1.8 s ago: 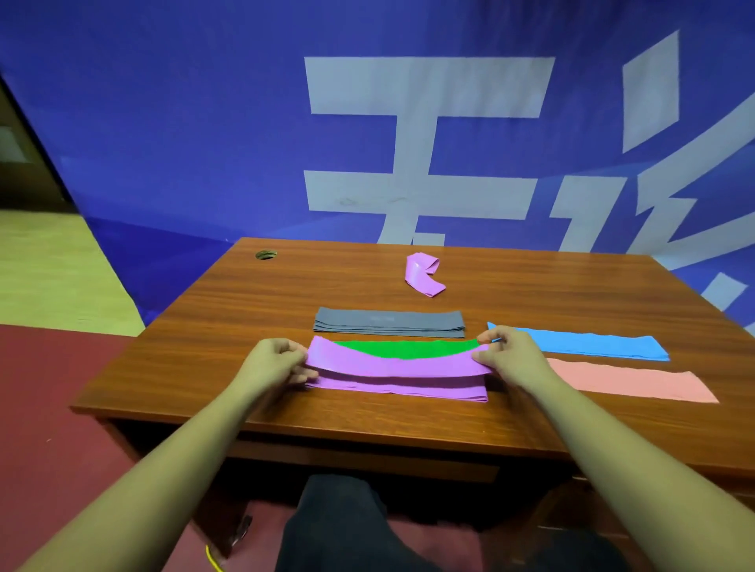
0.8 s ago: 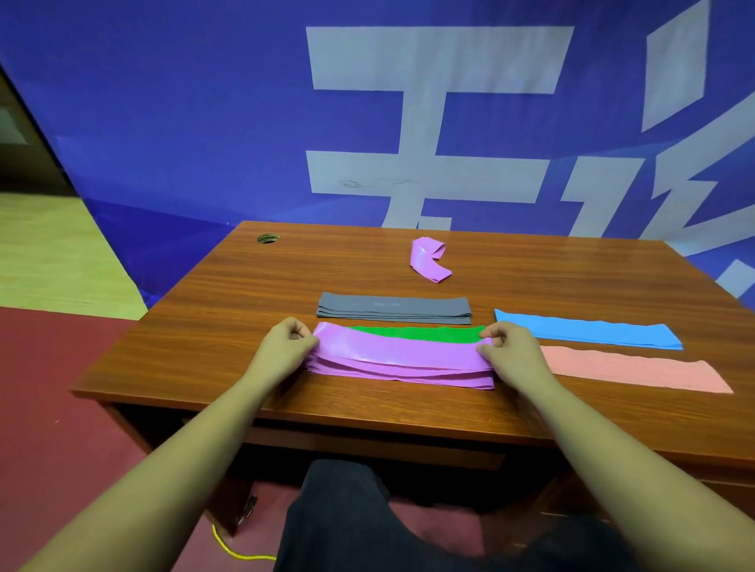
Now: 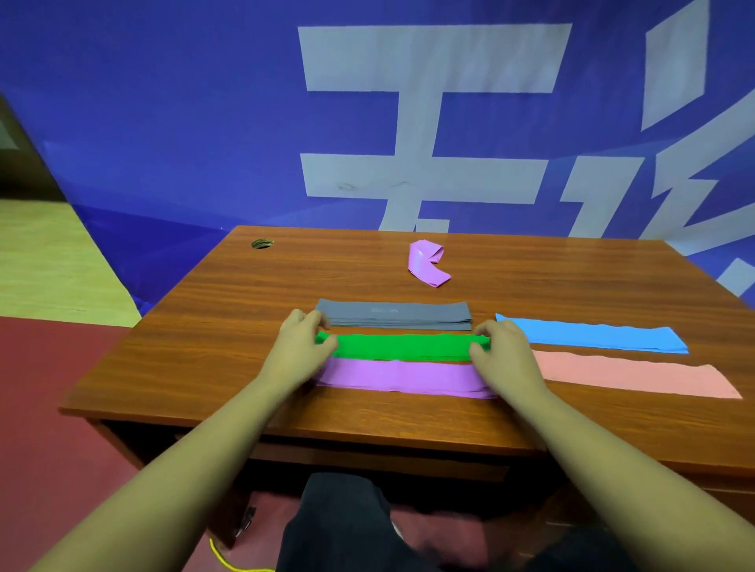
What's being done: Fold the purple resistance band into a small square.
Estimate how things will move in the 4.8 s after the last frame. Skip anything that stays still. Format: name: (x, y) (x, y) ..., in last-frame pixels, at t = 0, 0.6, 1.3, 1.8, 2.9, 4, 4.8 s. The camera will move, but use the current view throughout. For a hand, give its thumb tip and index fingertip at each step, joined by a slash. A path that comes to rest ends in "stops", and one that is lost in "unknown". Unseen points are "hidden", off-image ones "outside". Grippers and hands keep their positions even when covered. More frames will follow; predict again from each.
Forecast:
purple resistance band: (425, 263) (425, 263) (436, 227) (450, 242) (430, 266) (395, 374) hidden
left hand: (331, 339)/(329, 331) (410, 270)/(408, 270) (433, 234)/(429, 205) (452, 160)/(462, 156) (406, 312)/(403, 319) (322, 369)/(308, 356) (317, 370)/(305, 372)
right hand: (478, 347)/(476, 334) (448, 277)/(455, 281) (442, 222)/(448, 219) (477, 146)/(479, 138) (496, 177)/(493, 182) (473, 361)/(481, 354) (396, 392)/(391, 380)

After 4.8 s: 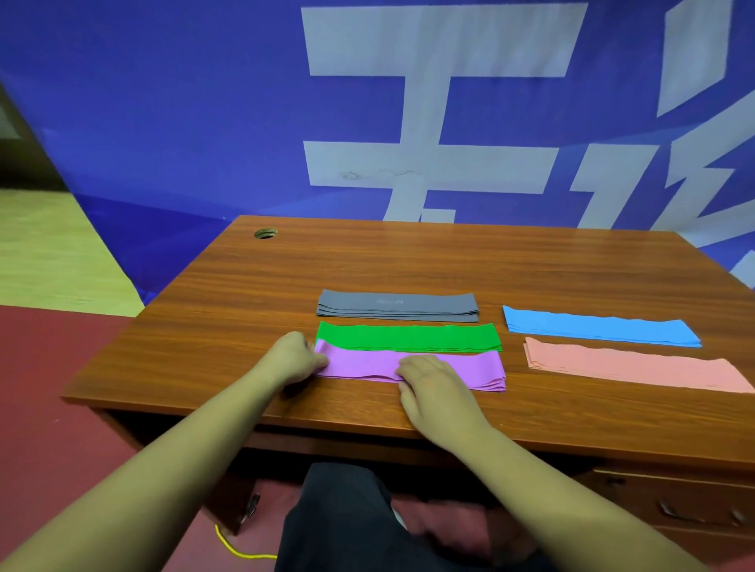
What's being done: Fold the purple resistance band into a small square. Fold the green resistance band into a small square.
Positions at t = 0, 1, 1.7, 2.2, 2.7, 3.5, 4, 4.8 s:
stack of purple resistance bands: (405, 366) (410, 358) (439, 345) (425, 371) (419, 370) (409, 372) stops
green resistance bands: (408, 337) (408, 337) (408, 337) (408, 337) (408, 337) (408, 337) (408, 337) (392, 336)
left hand: (322, 361)/(310, 362) (415, 347)/(410, 338) (424, 382)/(421, 343) (393, 383)/(397, 356) (389, 391)/(390, 358) (372, 380)/(376, 352) (343, 333)/(343, 323) (347, 313)/(338, 309)
right hand: (401, 384)/(397, 371) (418, 335)/(416, 334) (465, 330)/(464, 321) (467, 359)/(469, 351) (458, 354)/(454, 336) (448, 364)/(453, 349) (436, 343)/(435, 332) (391, 325)/(401, 344)

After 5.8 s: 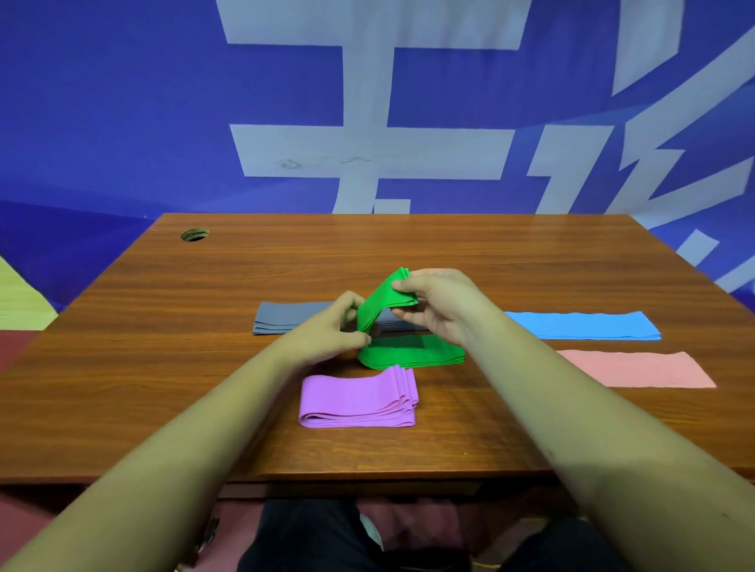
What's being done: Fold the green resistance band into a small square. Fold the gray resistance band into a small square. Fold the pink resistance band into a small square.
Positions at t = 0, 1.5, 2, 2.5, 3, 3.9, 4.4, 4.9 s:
green resistance bands: (395, 321) (377, 350) stops
gray resistance bands: (309, 316) (309, 316) (320, 305) (337, 293) (368, 282) (392, 304) (393, 310) (391, 312)
left hand: (370, 343)/(368, 320) (273, 313)/(253, 311) (278, 305)/(261, 299) (344, 296)/(335, 271) (358, 309)/(350, 284) (367, 317)/(369, 288) (373, 304)/(374, 292) (493, 336)/(495, 338)
right hand: (392, 290)/(396, 282) (335, 313)/(354, 330) (337, 313)/(343, 324) (348, 281)/(349, 280) (376, 263)/(376, 260) (428, 299)/(430, 299) (426, 297)/(430, 287) (548, 351)/(538, 343)

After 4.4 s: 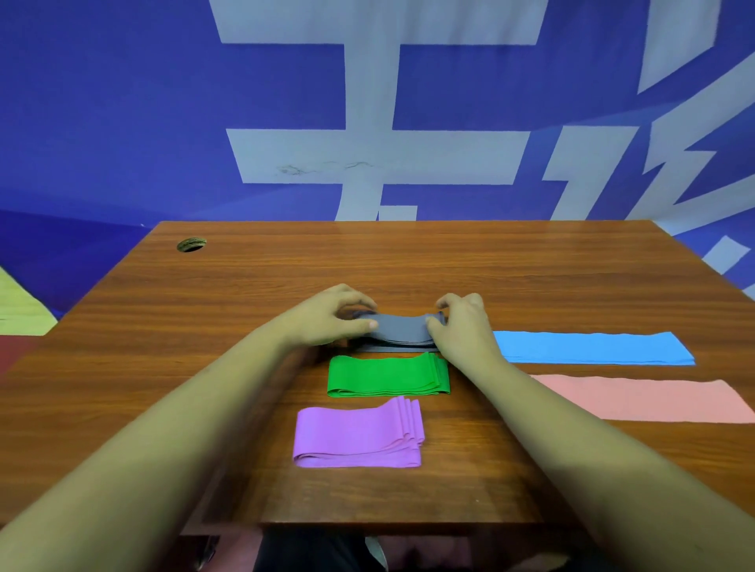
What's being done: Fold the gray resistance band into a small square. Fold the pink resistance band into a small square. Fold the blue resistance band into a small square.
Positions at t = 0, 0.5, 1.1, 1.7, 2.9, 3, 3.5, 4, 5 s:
gray resistance bands: (398, 331) (418, 339) stops
pink resistance bands: (643, 399) (643, 399) (663, 410) (620, 425) (628, 421) (624, 422) (623, 423) (639, 421) (639, 421)
left hand: (375, 326)/(377, 311) (508, 364)/(510, 366) (514, 386)/(500, 373) (533, 382)/(525, 364) (575, 424)/(561, 380) (572, 434)/(558, 381) (557, 425)/(555, 391) (555, 396)/(546, 374) (492, 339)/(490, 329)
right hand: (433, 317)/(437, 305) (570, 382)/(557, 371) (582, 422)/(565, 394) (577, 371)/(551, 379) (636, 396)/(646, 398) (638, 397)/(642, 403) (632, 399)/(641, 393) (643, 389)/(646, 371) (557, 355)/(547, 347)

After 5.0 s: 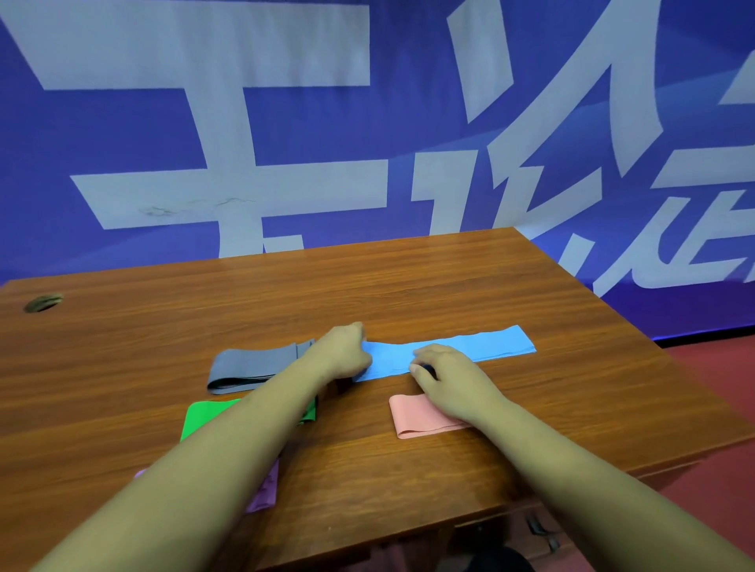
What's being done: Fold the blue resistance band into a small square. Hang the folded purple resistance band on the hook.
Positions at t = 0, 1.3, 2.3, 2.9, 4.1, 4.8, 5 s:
stack of purple resistance bands: (260, 491) (260, 491) (260, 491) (260, 491) (202, 462) (236, 224) (243, 163)
blue resistance bands: (444, 351) (410, 338) (426, 357) stops
left hand: (361, 357)/(359, 348) (406, 367)/(397, 336) (400, 377)/(398, 351) (274, 385)/(274, 377) (141, 467)/(133, 454) (194, 203)/(208, 194) (206, 156)/(211, 125)
right hand: (412, 364)/(410, 357) (403, 319)/(406, 316) (459, 343)/(466, 336) (364, 364)/(364, 353) (136, 455)/(142, 447) (235, 191)/(234, 191) (243, 117)/(239, 118)

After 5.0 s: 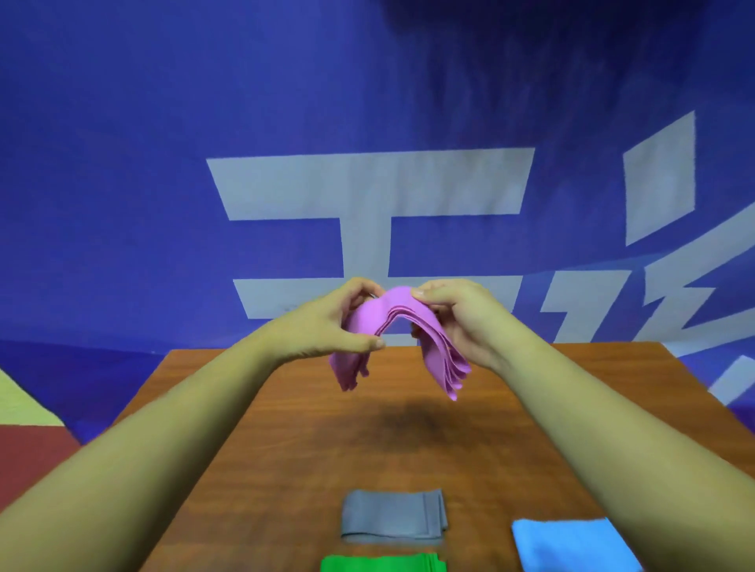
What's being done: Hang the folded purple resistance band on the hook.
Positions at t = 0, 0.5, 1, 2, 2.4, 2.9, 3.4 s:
stack of purple resistance bands: (398, 321) outside outside outside outside outside outside
left hand: (380, 345)/(384, 305) (425, 2)/(409, 18) outside outside outside outside outside
right hand: (414, 299)/(413, 306) (446, 73)/(440, 73) outside outside outside outside outside

